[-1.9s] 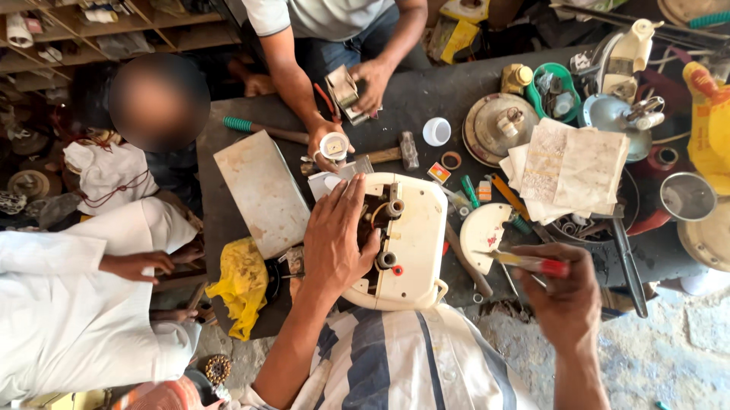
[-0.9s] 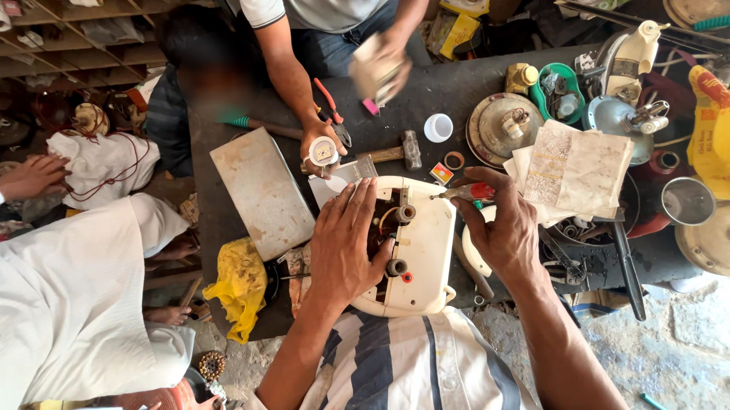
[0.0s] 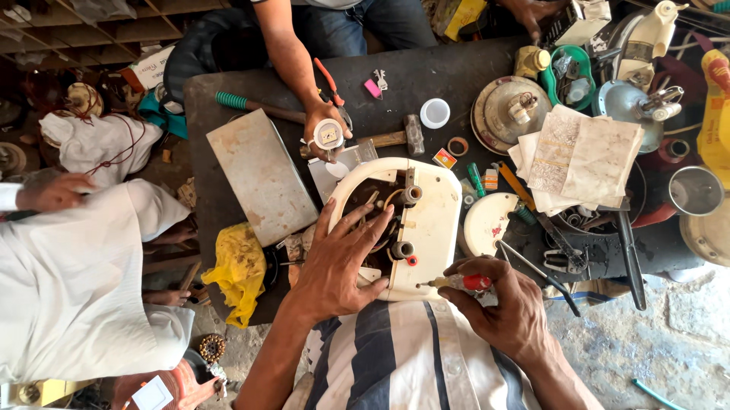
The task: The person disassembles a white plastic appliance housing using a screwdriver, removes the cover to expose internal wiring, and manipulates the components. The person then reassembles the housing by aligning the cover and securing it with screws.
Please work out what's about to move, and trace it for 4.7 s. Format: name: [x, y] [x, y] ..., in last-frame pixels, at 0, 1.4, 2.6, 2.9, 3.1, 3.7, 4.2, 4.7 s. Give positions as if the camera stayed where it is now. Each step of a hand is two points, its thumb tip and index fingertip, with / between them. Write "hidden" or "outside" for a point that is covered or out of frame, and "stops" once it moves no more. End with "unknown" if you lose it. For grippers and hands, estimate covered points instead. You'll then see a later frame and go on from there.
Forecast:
red-handled screwdriver: [456, 281] [434, 291] hidden hidden hidden hidden [453, 301] [466, 254]
left hand: [386, 283]/[388, 202] [386, 289]/[386, 207] [384, 289]/[386, 207] [385, 289]/[387, 208] [385, 295]/[389, 210] [404, 300]/[396, 230] [400, 293]/[395, 231] [401, 296]/[391, 228]
right hand: [444, 292]/[471, 268] [425, 318]/[427, 300] [440, 323]/[414, 307] [427, 312]/[414, 292] [431, 318]/[418, 298] [433, 312]/[422, 289] [441, 307]/[441, 283] [445, 261]/[464, 221]

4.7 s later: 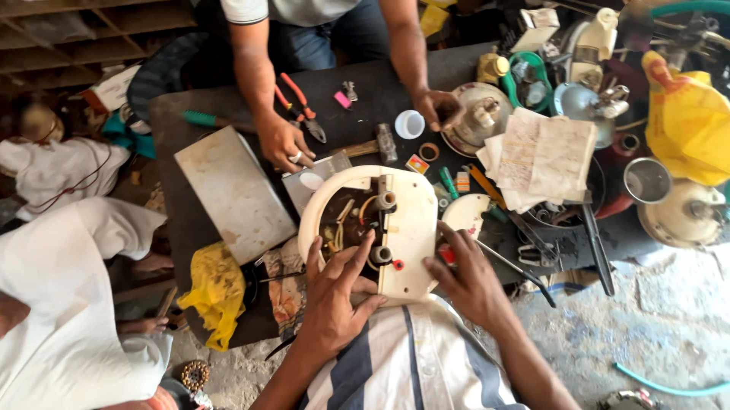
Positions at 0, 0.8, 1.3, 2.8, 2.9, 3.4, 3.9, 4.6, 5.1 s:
white plastic appliance housing: [368, 233] [366, 236] [381, 236] [354, 267] [351, 270] [355, 268] [353, 249] [349, 219] [354, 212]
red-handled screwdriver: [446, 251] [535, 233] [503, 233] [425, 202] [409, 212] [394, 205] hidden hidden [409, 145]
white cover plate with red indicator: [411, 236] [503, 203] [481, 210] [477, 218] stops
left hand: [385, 298]/[370, 231] [379, 293]/[362, 236] [366, 270]/[331, 217] [308, 297]/[265, 280] [308, 300]/[267, 283] [312, 300]/[275, 278] [308, 278]/[274, 256] [304, 237]/[272, 218] [304, 225]/[271, 208]
right hand: [426, 260]/[441, 219] [514, 226]/[531, 211] [486, 226]/[500, 217] [412, 219]/[398, 192] [398, 232]/[378, 202] [387, 240]/[370, 198] [382, 214]/[372, 179] [377, 180]/[372, 153] [407, 138]/[408, 131]

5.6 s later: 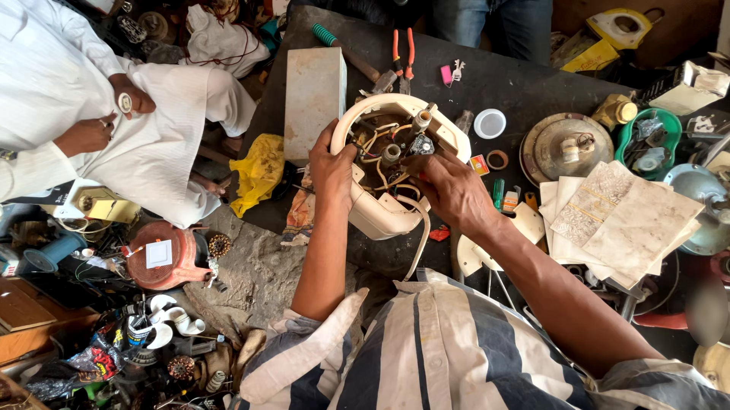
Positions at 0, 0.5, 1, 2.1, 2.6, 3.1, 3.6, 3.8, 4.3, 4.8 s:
red-handled screwdriver: [423, 177] [453, 167] [485, 156] [447, 146] [427, 147] [414, 153] [415, 151] [412, 154] [408, 185] [407, 188]
left hand: [353, 149]/[340, 121] [353, 150]/[338, 121] [350, 153]/[336, 123] [345, 163]/[333, 128] stops
right hand: [414, 180]/[420, 169] [412, 180]/[418, 169] [476, 163]/[498, 135] [435, 153]/[451, 125] [417, 156]/[432, 133] [409, 168]/[405, 140] [412, 163]/[399, 138] [407, 164]/[405, 138] [407, 176]/[388, 161] [406, 180]/[392, 168]

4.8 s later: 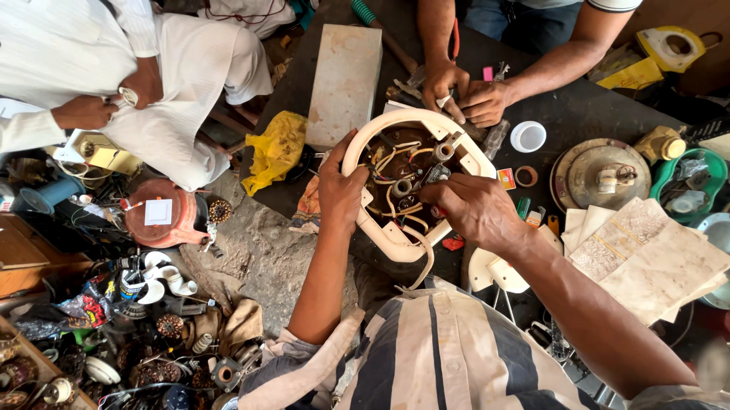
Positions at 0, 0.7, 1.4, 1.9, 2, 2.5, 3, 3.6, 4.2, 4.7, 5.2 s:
red-handled screwdriver: [436, 211] [434, 205] [473, 209] [503, 211] [533, 195] [479, 164] [473, 161] [458, 164] [447, 168] [451, 169] [456, 157]
right hand: [436, 202]/[423, 188] [431, 204]/[429, 194] [418, 209]/[420, 206] [482, 198]/[479, 187] [513, 172]/[509, 171] [468, 175]/[489, 152] [459, 173]/[480, 146] [447, 177]/[464, 155] [435, 178]/[450, 160] [446, 178]/[441, 144] [452, 167]/[447, 130]

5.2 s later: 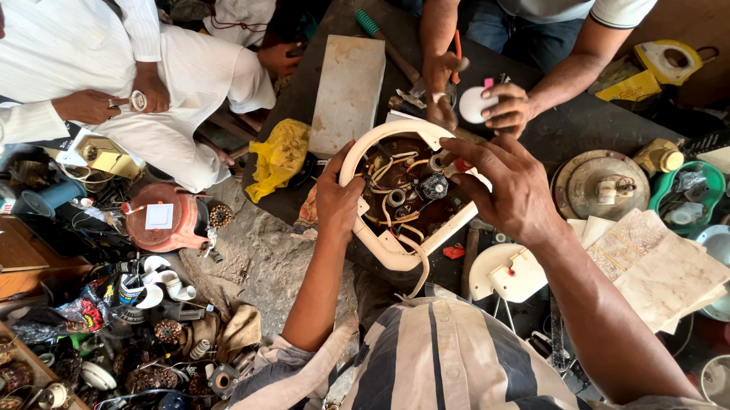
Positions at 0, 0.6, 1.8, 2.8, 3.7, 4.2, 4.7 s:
white plastic appliance housing: [411, 194] [408, 195] [408, 194] [402, 201] [411, 222] [415, 245] [415, 247]
red-handled screwdriver: [456, 167] [456, 171] [473, 170] [446, 170] [459, 192] [495, 231] [497, 236]
left hand: [360, 181]/[354, 144] [358, 183]/[353, 144] [357, 182]/[352, 144] [354, 188]/[349, 153] [364, 209]/[359, 171] [364, 239]/[360, 189] [362, 242]/[358, 191]
right hand: [453, 177]/[447, 140] [455, 181]/[442, 165] [455, 170]/[459, 156] [434, 179]/[441, 174] [448, 204]/[449, 173] [475, 230]/[484, 217] [474, 233]/[484, 223]

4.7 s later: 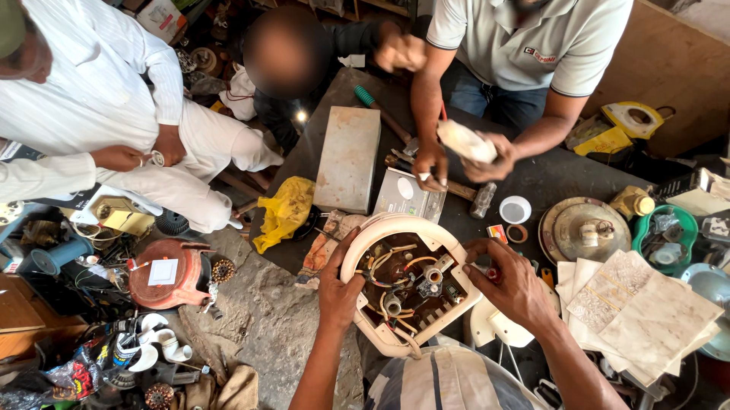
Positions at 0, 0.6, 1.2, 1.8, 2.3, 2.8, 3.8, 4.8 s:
white plastic appliance housing: [409, 284] [392, 285] [360, 287] [356, 287] [354, 285] [348, 288] [394, 274] [378, 249]
red-handled screwdriver: [485, 271] [474, 284] [453, 289] [454, 282] [443, 278] [433, 281] hidden [457, 224]
left hand: [360, 279]/[356, 231] [343, 279]/[339, 236] [302, 292]/[301, 265] [298, 298]/[297, 271] [295, 296]/[293, 270] [287, 307]/[286, 282] [319, 275]/[333, 267] [304, 288]/[300, 270]
right hand: [464, 269]/[473, 260] [448, 290]/[461, 272] [435, 291]/[438, 276] [438, 285]/[440, 278] [430, 269]/[429, 256] [415, 234]/[416, 258] [459, 273]/[474, 276] [442, 225]/[442, 210]

